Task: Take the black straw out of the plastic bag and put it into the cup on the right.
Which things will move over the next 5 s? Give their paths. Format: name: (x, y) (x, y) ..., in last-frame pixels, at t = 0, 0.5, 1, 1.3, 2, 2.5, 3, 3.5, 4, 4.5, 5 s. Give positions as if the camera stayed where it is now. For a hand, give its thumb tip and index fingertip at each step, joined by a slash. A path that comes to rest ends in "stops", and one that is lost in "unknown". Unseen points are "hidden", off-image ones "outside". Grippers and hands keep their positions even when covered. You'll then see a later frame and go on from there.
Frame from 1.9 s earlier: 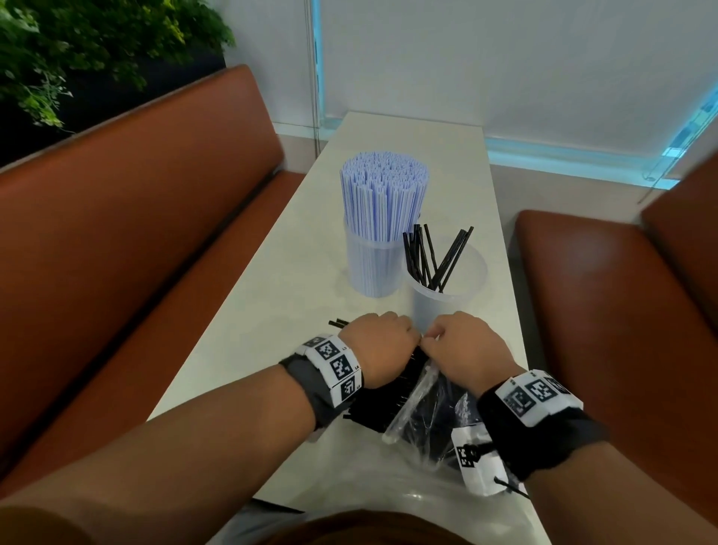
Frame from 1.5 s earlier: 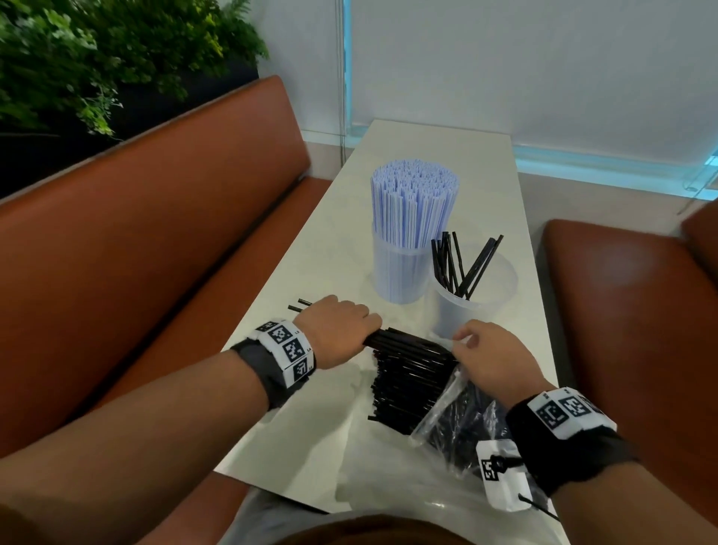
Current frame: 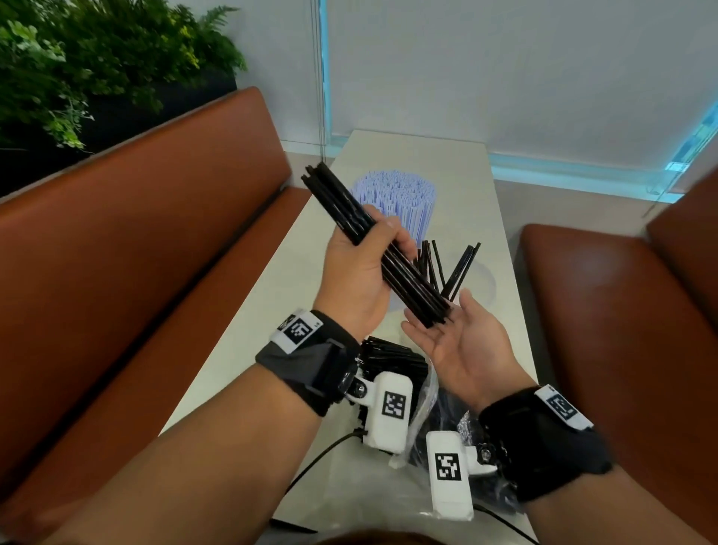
bundle of black straws: (377, 244) (397, 246) (402, 196) (419, 231) hidden hidden hidden hidden hidden hidden hidden
bundle of black straws: hidden hidden hidden hidden hidden hidden (403, 358) (364, 346) (392, 328) (421, 342) (409, 330)
left hand: (401, 231)/(390, 228) (416, 235)/(409, 229) (385, 154)/(386, 157) (430, 224)/(428, 230) (409, 294)/(395, 279) (422, 385)/(421, 367) (389, 347)/(396, 339) (311, 338)/(319, 334) (357, 334)/(358, 323) (422, 360)/(419, 339) (405, 344)/(411, 313)
right hand: (459, 289)/(418, 295) (403, 315)/(416, 327) (444, 319)/(450, 291) (440, 312)/(450, 321) (446, 313)/(446, 309) (434, 354)/(442, 369) (431, 346)/(432, 345) (443, 346)/(435, 352) (442, 291)/(421, 299) (440, 300)/(427, 318) (436, 281)/(409, 289)

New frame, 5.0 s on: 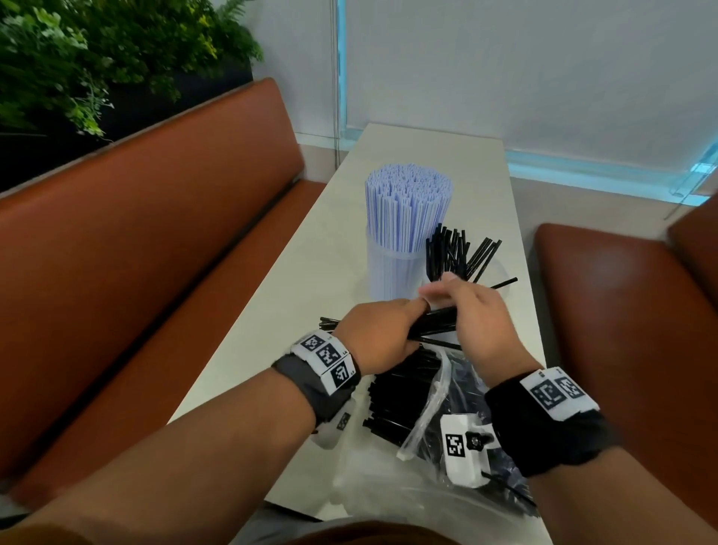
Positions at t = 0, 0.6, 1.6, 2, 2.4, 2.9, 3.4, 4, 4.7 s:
bundle of black straws: (421, 326) (384, 208) (399, 221) (401, 245) (404, 222) (388, 217) (414, 300) (409, 243) (424, 244)
left hand: (417, 340)/(424, 309) (399, 182)/(385, 170) (429, 219)/(416, 206) (414, 203)/(409, 191) (437, 229)/(431, 218) (421, 221)/(410, 213) (406, 305)/(408, 298) (439, 243)/(440, 251) (437, 190)/(436, 208)
right hand: (451, 277)/(423, 284) (493, 270)/(451, 280) (454, 248)/(427, 255) (402, 316)/(409, 316) (466, 239)/(407, 267) (477, 243)/(431, 255) (454, 235)/(434, 248) (402, 304)/(400, 280) (430, 306)/(446, 307)

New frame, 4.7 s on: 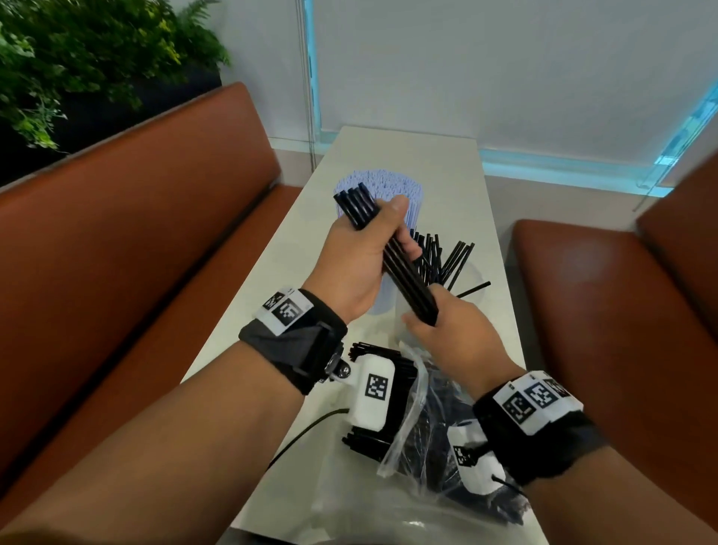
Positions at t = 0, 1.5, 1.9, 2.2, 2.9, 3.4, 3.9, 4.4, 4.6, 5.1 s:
bundle of black straws: hidden hidden (367, 355) (366, 352) (339, 347) (383, 330) (323, 242) (368, 250) (368, 252) (381, 216)
clear plastic bag of black straws: (438, 427) (438, 427) (430, 442) (431, 440) (427, 433) (434, 426) stops
left hand: (401, 199)/(400, 218) (401, 380)/(401, 355) (414, 390)/(411, 373) (411, 380)/(418, 365) (298, 341)/(303, 335) (354, 336)/(356, 324) (351, 226)/(345, 225) (395, 242)/(386, 241) (397, 248)/(388, 247) (379, 175)/(376, 176)
right hand: (403, 315)/(420, 316) (419, 333)/(424, 330) (428, 361)/(433, 373) (425, 357)/(428, 361) (428, 349)/(421, 360) (428, 291)/(409, 308) (463, 284)/(423, 299) (431, 286)/(393, 297) (378, 333)/(382, 323) (420, 322)/(427, 292)

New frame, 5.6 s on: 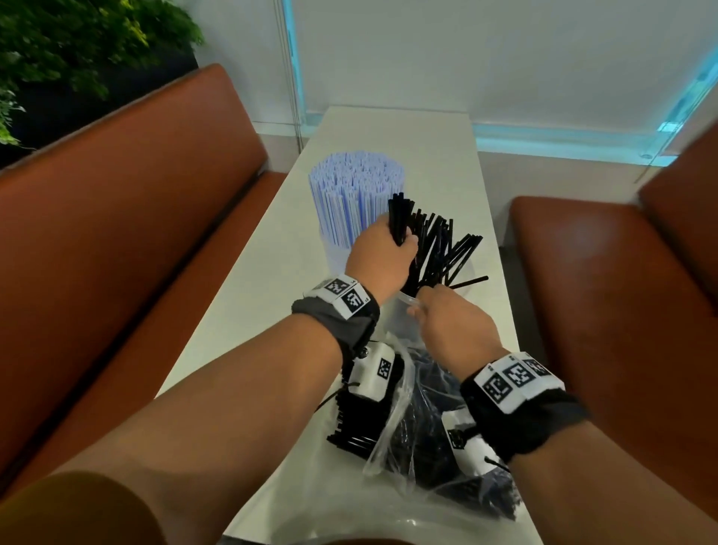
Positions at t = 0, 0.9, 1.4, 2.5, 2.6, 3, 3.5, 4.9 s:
bundle of black straws: hidden hidden (351, 350) (357, 339) (352, 344) (306, 246) (339, 243) (401, 234)
left hand: (412, 232)/(408, 239) (399, 382)/(400, 357) (397, 376)/(399, 370) (332, 346)/(333, 333) (357, 357)/(360, 335) (338, 225)/(329, 224) (370, 234)/(364, 231) (415, 238)/(408, 242)
right hand: (413, 307)/(421, 313) (409, 353)/(417, 360) (413, 345)/(421, 362) (400, 288)/(375, 300) (381, 298)/(359, 317) (420, 287)/(382, 303) (406, 286)/(370, 293) (412, 305)/(421, 309)

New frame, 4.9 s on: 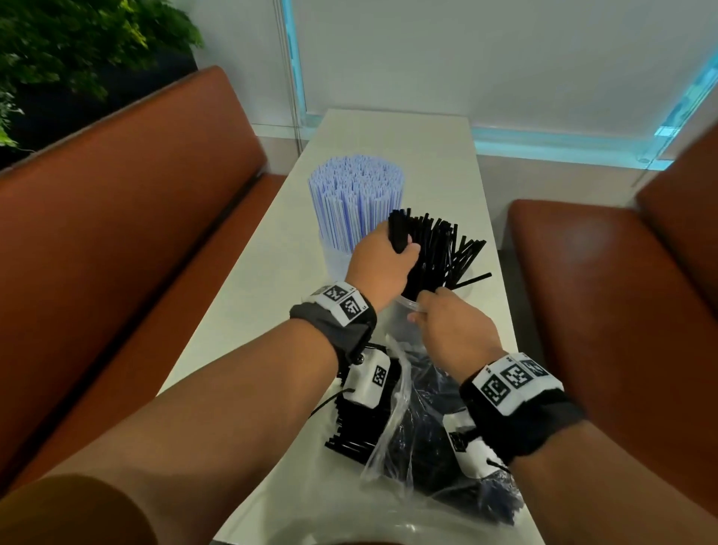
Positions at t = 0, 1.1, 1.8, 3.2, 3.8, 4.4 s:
bundle of black straws: hidden (356, 349) (363, 354) (327, 247) (349, 232) (344, 193)
left hand: (415, 242)/(408, 247) (402, 400)/(398, 369) (336, 362)/(348, 353) (358, 229)/(350, 224) (380, 239)/(373, 233) (341, 161)/(340, 160)
right hand: (412, 310)/(420, 314) (408, 355)/(419, 363) (407, 343)/(411, 347) (422, 279)/(382, 292) (352, 327)/(359, 318) (402, 324)/(416, 295)

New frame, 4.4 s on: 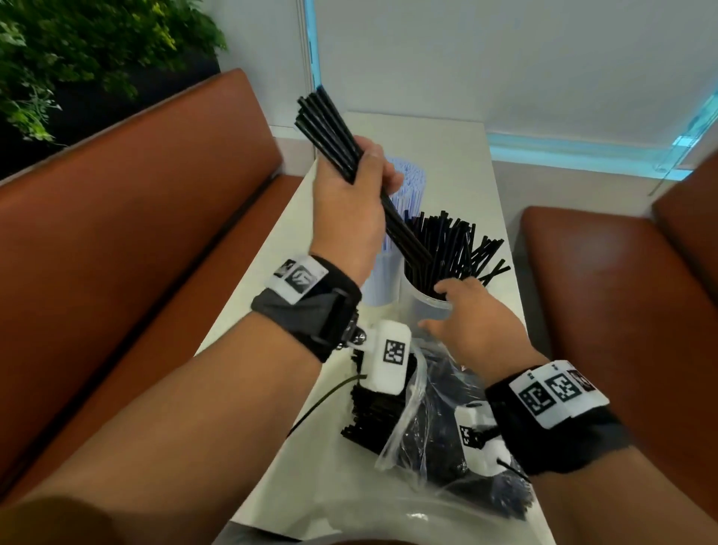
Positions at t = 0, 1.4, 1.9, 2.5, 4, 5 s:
left hand: (371, 158)/(370, 157) (504, 263)/(495, 226) (490, 257)/(483, 197) (505, 272)/(505, 253) (442, 251)/(441, 240) (402, 377)/(407, 365)
right hand: (420, 319)/(434, 292) (453, 325)/(442, 307) (440, 325)/(440, 305) (438, 324)/(440, 306) (443, 308)/(445, 304) (425, 358)/(429, 356)

